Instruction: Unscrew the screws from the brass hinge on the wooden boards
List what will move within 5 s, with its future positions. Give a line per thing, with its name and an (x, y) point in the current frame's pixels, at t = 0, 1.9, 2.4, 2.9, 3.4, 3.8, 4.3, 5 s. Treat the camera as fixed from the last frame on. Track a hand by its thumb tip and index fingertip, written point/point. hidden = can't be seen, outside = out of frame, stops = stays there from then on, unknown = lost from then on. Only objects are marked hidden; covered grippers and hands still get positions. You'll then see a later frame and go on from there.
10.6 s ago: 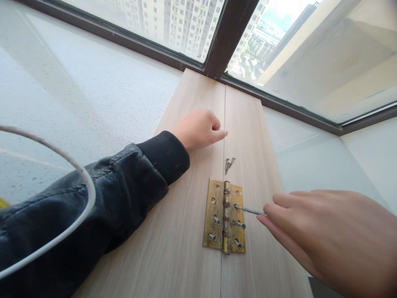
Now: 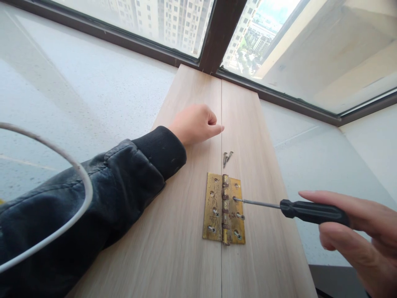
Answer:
black-handled screwdriver: hidden hidden hidden (289, 206) (272, 148) (266, 152) (264, 154) (264, 157)
left hand: (219, 130)/(203, 127) (220, 130)/(204, 128) (219, 130)/(203, 128) (238, 173)/(233, 171) (231, 185)/(234, 189) (237, 183)/(236, 188) (236, 186)/(234, 188) (232, 190)/(230, 192)

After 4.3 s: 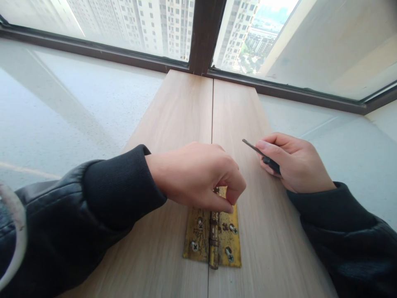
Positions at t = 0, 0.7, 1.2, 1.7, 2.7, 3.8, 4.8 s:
left hand: (229, 208)/(226, 212) (224, 213)/(222, 217) (232, 216)/(230, 215) (241, 216)/(231, 213) (232, 212)/(229, 217) (238, 212)/(229, 210) (232, 211)/(230, 219)

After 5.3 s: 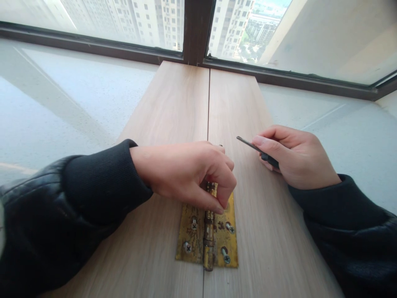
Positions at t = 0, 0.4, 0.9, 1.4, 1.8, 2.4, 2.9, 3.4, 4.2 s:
small metal screw: hidden hidden (228, 205) hidden hidden hidden hidden (226, 204) (228, 188)
left hand: (222, 210)/(218, 217) (222, 210)/(219, 218) (231, 202)/(233, 212) (241, 197)/(232, 203) (234, 209)/(230, 214) (234, 203)/(227, 208) (233, 198)/(226, 204) (228, 207)/(223, 210) (243, 179)/(228, 179)

